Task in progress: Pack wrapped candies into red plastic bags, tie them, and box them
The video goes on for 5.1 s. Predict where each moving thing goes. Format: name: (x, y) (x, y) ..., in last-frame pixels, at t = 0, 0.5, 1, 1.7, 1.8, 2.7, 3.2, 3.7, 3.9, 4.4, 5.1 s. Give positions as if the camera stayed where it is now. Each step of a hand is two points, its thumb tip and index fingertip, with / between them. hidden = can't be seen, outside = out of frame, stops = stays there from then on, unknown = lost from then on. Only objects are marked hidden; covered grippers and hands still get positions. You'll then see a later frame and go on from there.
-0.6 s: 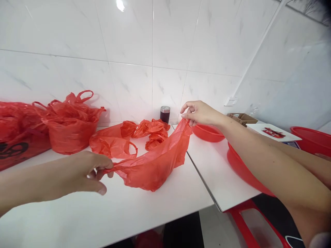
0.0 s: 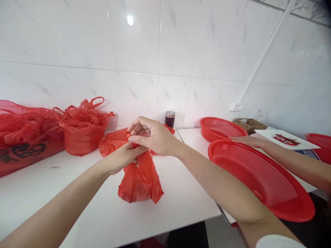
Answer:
red plastic bag: (141, 178) (129, 177) (141, 180) (139, 193) (141, 195) (145, 189) (145, 185) (144, 187) (142, 189) (130, 193) outside
red plastic bag: (150, 132) (150, 132) (150, 132) (150, 132) (150, 132) (150, 132) (150, 132) (150, 132) (150, 132) (151, 133) (146, 155)
left hand: (150, 145)/(151, 149) (141, 153)/(139, 163) (131, 165)/(144, 157) (127, 178)/(130, 187) (129, 178)/(132, 185) (132, 174)/(134, 179) (133, 173)/(133, 180) (126, 178)/(126, 183) (117, 181)/(118, 185) (121, 186)/(121, 183) (132, 165)/(118, 152)
right hand: (135, 139)/(134, 134) (139, 163)/(139, 157) (142, 158)/(137, 159) (150, 173)/(155, 174) (150, 174)/(154, 176) (154, 180)/(161, 175) (165, 176)/(164, 173) (164, 178)/(167, 176) (161, 180)/(167, 175) (164, 139)/(161, 137) (168, 147)/(167, 144)

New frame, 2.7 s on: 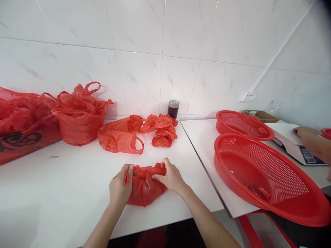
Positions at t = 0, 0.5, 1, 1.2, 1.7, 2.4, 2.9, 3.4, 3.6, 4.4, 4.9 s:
red plastic bag: (146, 185) (146, 181) (144, 182) (142, 184) (129, 188) outside outside hidden hidden hidden hidden
red plastic bag: (152, 123) (152, 123) (152, 123) (152, 123) (152, 123) (145, 148) (150, 174) (153, 190) (164, 192) (166, 199) (172, 202)
red plastic colander basket: (268, 177) (268, 177) (268, 177) (268, 177) (268, 177) (268, 177) (268, 177) (268, 177) (268, 177) (223, 160) (227, 164)
handful of wrapped candies: (258, 191) (258, 191) (258, 191) (258, 191) (258, 191) (258, 191) (258, 191) (258, 191) (242, 184) (201, 165) (214, 178)
left hand: (132, 168)/(134, 173) (133, 166)/(133, 173) (126, 171)/(127, 176) (117, 174)/(118, 178) (120, 179)/(121, 176) (131, 161)/(116, 145) (138, 160)/(140, 161) (127, 170)/(128, 171) (131, 171)/(131, 172) (133, 182)/(134, 181) (140, 183)/(140, 181)
right hand: (156, 174)/(163, 169) (167, 170)/(166, 167) (165, 171)/(169, 169) (163, 174)/(169, 169) (166, 131)/(163, 129) (172, 141)/(170, 137) (169, 159)/(164, 157) (194, 203)/(177, 183) (228, 177)/(224, 166) (200, 172)/(190, 157) (215, 188)/(208, 175)

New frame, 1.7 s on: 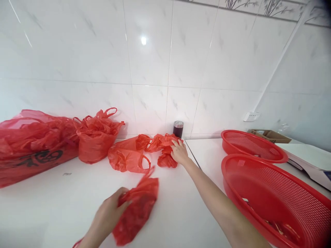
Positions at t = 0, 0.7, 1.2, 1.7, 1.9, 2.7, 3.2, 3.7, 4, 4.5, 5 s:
red plastic bag: (136, 210) (12, 217) stops
red plastic bag: (159, 143) (153, 167) (157, 194) (159, 212) (170, 217) (172, 227) (179, 231) (182, 227) (165, 211) (174, 212) (177, 213)
red plastic colander basket: (277, 201) (277, 201) (277, 201) (277, 201) (277, 201) (232, 184) (237, 189) (223, 168) (214, 168) stops
handful of wrapped candies: (279, 228) (279, 228) (279, 228) (279, 228) (259, 217) (209, 189) (225, 206) (204, 165) (178, 202) (177, 205) (176, 205)
wrapped candy: hidden hidden hidden hidden hidden hidden hidden hidden (208, 178) (206, 171) (204, 165)
left hand: (127, 200)/(127, 196) (140, 179)/(127, 163) (146, 179)/(147, 180) (135, 189)/(136, 190) (138, 191)/(138, 192) (140, 203)/(141, 202) (146, 205)/(146, 202) (150, 199)/(152, 199) (152, 195)/(158, 189) (145, 201)/(151, 192) (143, 222)/(146, 210)
right hand: (172, 151)/(169, 148) (177, 161)/(176, 157) (175, 180)/(171, 177) (201, 230)/(183, 206) (238, 204)/(234, 191) (209, 197)/(197, 179) (228, 219)/(218, 202) (199, 172)/(195, 165) (179, 208)/(173, 190) unknown

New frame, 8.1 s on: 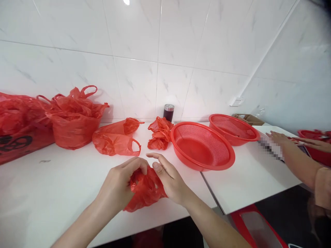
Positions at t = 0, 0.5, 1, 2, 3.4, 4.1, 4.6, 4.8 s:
left hand: (136, 178)/(144, 178) (135, 177)/(151, 163) (134, 178)/(143, 165) (135, 172)/(131, 182) (133, 177)/(135, 182) (129, 177)/(142, 171) (129, 169)/(135, 170) (121, 172)/(124, 181)
right hand: (155, 163)/(146, 156) (153, 173)/(149, 170) (161, 162)/(161, 162) (164, 180)/(159, 182) (166, 171)/(168, 175) (164, 172)/(163, 173) (161, 175)/(164, 177) (169, 173)/(173, 179)

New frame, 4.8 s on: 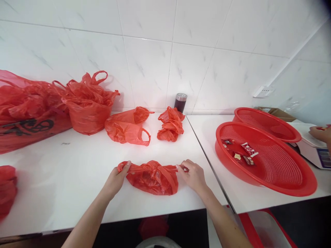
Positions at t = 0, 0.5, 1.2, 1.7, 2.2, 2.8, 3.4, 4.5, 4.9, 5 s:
red plastic bag: (153, 178) (151, 181) outside (5, 194) stops
red plastic bag: (172, 123) (172, 123) (172, 123) (179, 114) (156, 153) (175, 170) (166, 192) (163, 211) (171, 212) (172, 211)
red plastic colander basket: (264, 158) (264, 158) (264, 158) (264, 158) (264, 158) (264, 158) (260, 155) (233, 153) stops
handful of wrapped candies: (243, 153) (243, 153) (243, 153) (243, 153) (243, 153) (243, 153) (243, 153) (215, 155) (214, 158) (212, 159)
left hand: (131, 160)/(134, 169) (151, 170)/(152, 170) (60, 161)/(59, 160) (139, 160)/(142, 158) (143, 161)/(146, 160) (167, 177)/(170, 169) (142, 183)/(155, 168) (155, 197)/(166, 185) (159, 190)/(167, 178) (159, 187)/(166, 172)
right hand: (179, 165)/(183, 172) (187, 153)/(187, 157) (176, 142)/(175, 140) (192, 126)/(191, 120) (203, 162)/(209, 158) (188, 177)/(182, 163) (230, 164)/(228, 151) (212, 161)/(209, 146) (214, 166)/(209, 160) (213, 164)/(210, 160)

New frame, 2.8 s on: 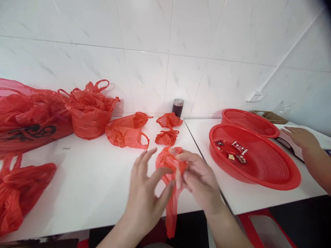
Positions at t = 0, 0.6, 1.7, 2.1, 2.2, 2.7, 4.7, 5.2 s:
red plastic bag: (171, 169) (164, 192) (162, 209) (169, 210) (170, 209) (179, 189) hidden (144, 188)
red plastic colander basket: (253, 156) (252, 154) (223, 152) stops
handful of wrapped candies: (234, 152) (234, 152) (211, 157) (210, 160) (208, 161) (194, 168) hidden hidden
left hand: (164, 176)/(167, 169) (141, 184)/(153, 169) (153, 196)/(164, 185) (158, 191)/(165, 179) (157, 187)/(164, 173) (164, 181)/(162, 159) unknown
right hand: (182, 174)/(177, 161) (225, 165)/(223, 153) (209, 163)/(206, 149) (211, 168)/(207, 163) (211, 166)/(207, 162) (189, 176)/(190, 169) (212, 179)/(199, 159) (198, 128)/(203, 122)

